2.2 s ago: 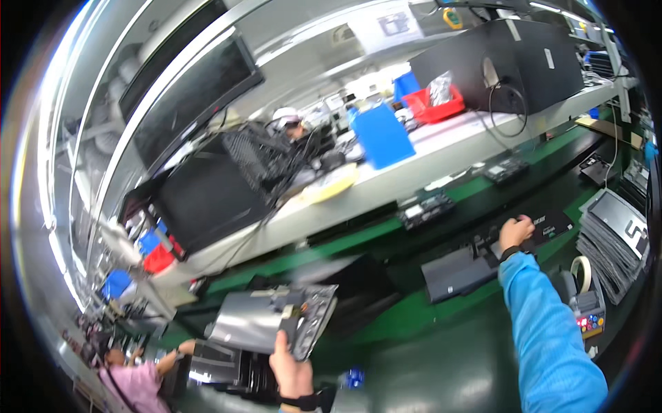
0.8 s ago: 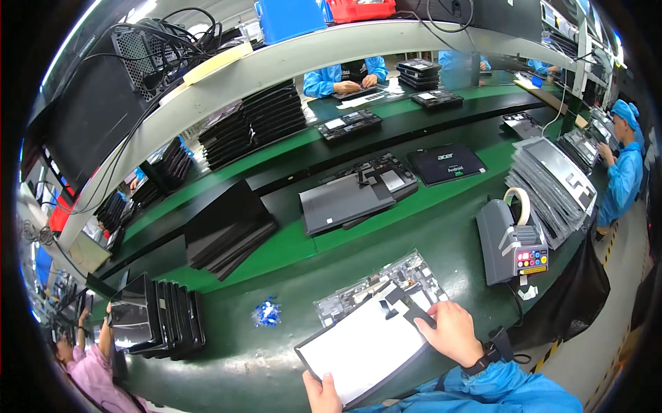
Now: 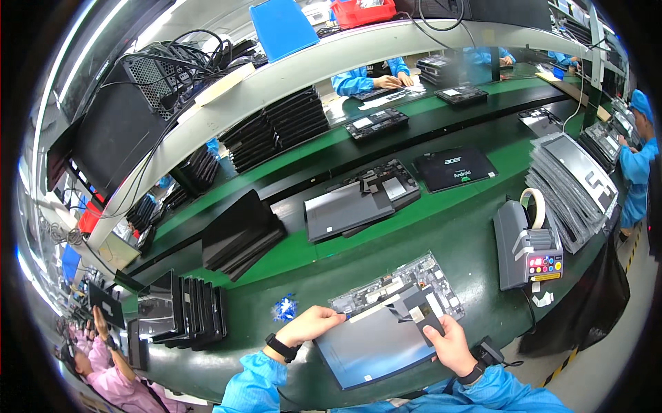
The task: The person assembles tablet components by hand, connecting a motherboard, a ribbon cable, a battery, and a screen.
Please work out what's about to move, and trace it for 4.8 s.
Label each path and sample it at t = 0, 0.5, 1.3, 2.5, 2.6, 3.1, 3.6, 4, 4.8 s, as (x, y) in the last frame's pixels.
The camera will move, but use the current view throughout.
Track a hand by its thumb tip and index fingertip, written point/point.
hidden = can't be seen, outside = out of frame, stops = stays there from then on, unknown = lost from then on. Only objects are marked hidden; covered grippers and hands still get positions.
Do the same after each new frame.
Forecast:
tablet assembly with screen and motherboard: (385, 328) (389, 324) (384, 329) (411, 307) (400, 308) (394, 307) (400, 306) (393, 303) (393, 301)
left hand: (345, 317)/(342, 327) (354, 322)/(345, 316) (302, 311)/(294, 311) (386, 293)/(371, 285) (354, 292)/(338, 291) (355, 316)/(341, 329) (355, 329)/(345, 330) (335, 312)/(337, 303) (323, 316)/(321, 313)
right hand: (426, 329)/(428, 329) (426, 330)/(427, 330) (429, 328)/(434, 328) (467, 281)/(457, 279) (448, 289)/(456, 281) (439, 288)/(452, 275) (450, 282)/(454, 269) (444, 274)/(449, 261) (503, 308)/(508, 300)

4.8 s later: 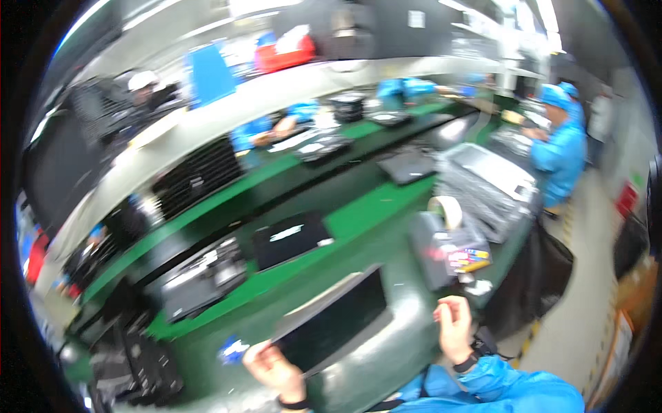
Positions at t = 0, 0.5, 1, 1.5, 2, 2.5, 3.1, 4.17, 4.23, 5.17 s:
tablet assembly with screen and motherboard: (331, 322) (323, 328) (276, 366) (274, 360) (288, 347) (345, 313) (376, 318) (377, 338) (369, 340) (270, 242)
left hand: (269, 347)/(266, 346) (274, 346)/(270, 343) (275, 344)/(270, 338) (280, 346)/(274, 342) (273, 344)/(269, 340) (250, 354)/(251, 346) (319, 348)/(324, 340) (330, 357)/(330, 348) (328, 358)/(329, 349) outside
right hand: (441, 306)/(444, 298) (487, 273)/(484, 276) (284, 330)/(278, 323) (294, 332)/(289, 322) (297, 334)/(295, 323) (355, 344)/(351, 334) (388, 324)/(382, 319) (388, 294)/(391, 291) (383, 291)/(384, 291) (287, 237)/(293, 246)

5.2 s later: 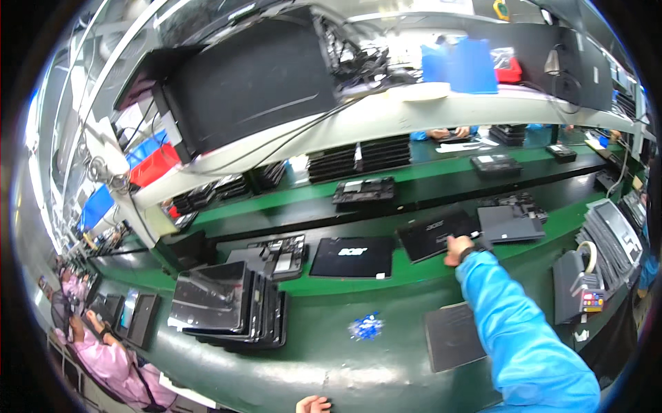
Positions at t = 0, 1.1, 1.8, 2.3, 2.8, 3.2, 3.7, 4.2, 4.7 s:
tablet assembly with screen and motherboard: (434, 235) (396, 246) stops
tablet assembly with screen and motherboard: (267, 259) (245, 254) (296, 209) (490, 336) (498, 337) (507, 339) (510, 337) (503, 339) (493, 340)
left hand: (312, 406)/(313, 399) (307, 395)/(310, 392) (298, 393)/(304, 393) (366, 369)/(387, 366) (408, 376)/(410, 372) (437, 334)/(433, 332) (444, 333)/(435, 332) (448, 333)/(442, 333) (367, 319)/(359, 319)
right hand: (439, 237)/(439, 247) (272, 252)/(272, 257) (356, 206)/(352, 208) (521, 311)/(512, 315) (508, 343)/(505, 343) (505, 348)/(499, 345) stops

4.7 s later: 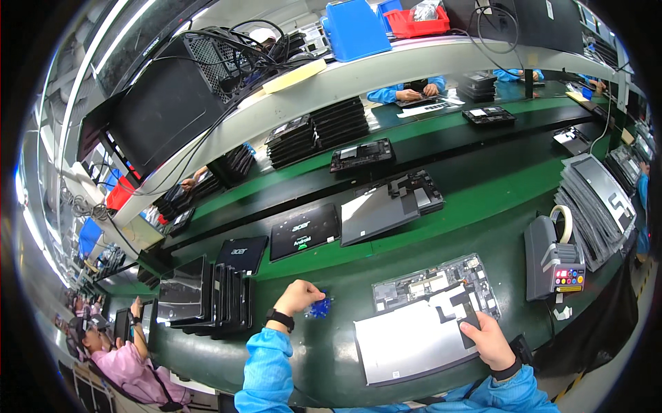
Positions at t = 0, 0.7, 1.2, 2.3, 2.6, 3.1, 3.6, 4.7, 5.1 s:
tablet assembly with screen and motherboard: (422, 325) (413, 333) (448, 301) (433, 308) (429, 309) (432, 302) (443, 309) (434, 316) (428, 316)
left hand: (323, 297)/(317, 297) (314, 321)/(314, 312) (428, 286)/(416, 284) (384, 305)/(368, 285) (373, 301)/(364, 288) (380, 295)/(381, 282) (380, 304)/(370, 296) (389, 301)/(381, 293) (389, 300)/(379, 292)
right hand: (463, 326)/(458, 319) (461, 327)/(450, 324) (512, 283)/(490, 288) (479, 275)/(493, 274) (484, 275)/(489, 275) (488, 276)/(491, 281) (509, 301)/(517, 303) (405, 300)/(409, 289) (405, 299)/(405, 290)

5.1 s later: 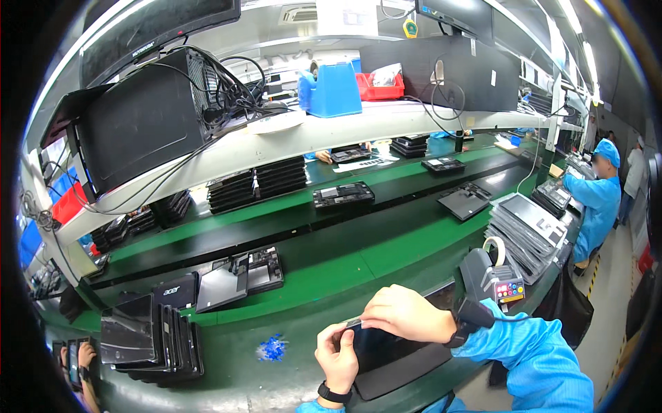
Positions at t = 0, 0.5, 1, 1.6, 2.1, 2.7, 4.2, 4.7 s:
tablet assembly with screen and motherboard: (393, 339) (385, 322) (403, 314) (430, 338) (438, 341) (434, 347) (301, 268) (301, 268)
tablet assembly with screen and motherboard: (239, 279) (239, 279) (239, 279) (239, 279) (239, 279) (239, 279) (195, 285) (189, 283)
left hand: (353, 331)/(342, 325) (317, 332)/(308, 328) (325, 360)/(318, 355) (365, 337)/(371, 335) (383, 339)/(380, 331) (375, 342)/(370, 334) outside outside
right hand: (371, 326)/(368, 319) (440, 342)/(443, 352) (421, 323)/(422, 307) (437, 339)/(429, 339) (507, 310)/(503, 315) (439, 314)/(441, 313) (197, 284)/(209, 287) (200, 282)/(204, 284)

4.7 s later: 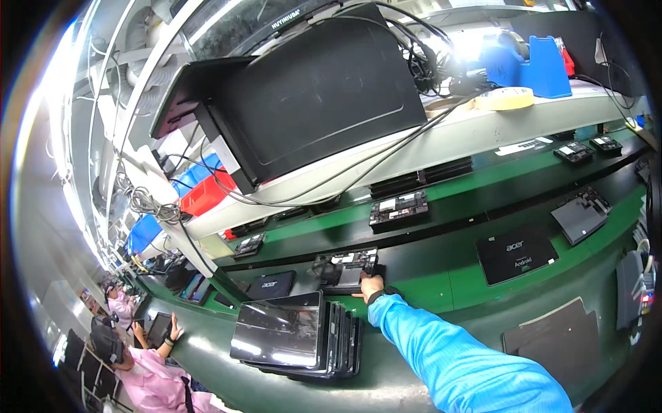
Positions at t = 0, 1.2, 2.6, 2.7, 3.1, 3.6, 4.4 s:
tablet assembly with screen and motherboard: (346, 272) (345, 256) (553, 369) (529, 370) (560, 370) (546, 372) (557, 370)
left hand: outside outside outside outside (493, 380)/(489, 365) (514, 356)/(504, 365) (524, 353)/(517, 354)
right hand: (361, 272)/(365, 274) (380, 258)/(375, 260) (602, 337)/(605, 332) (600, 341)/(605, 334) (578, 365)/(570, 362) stops

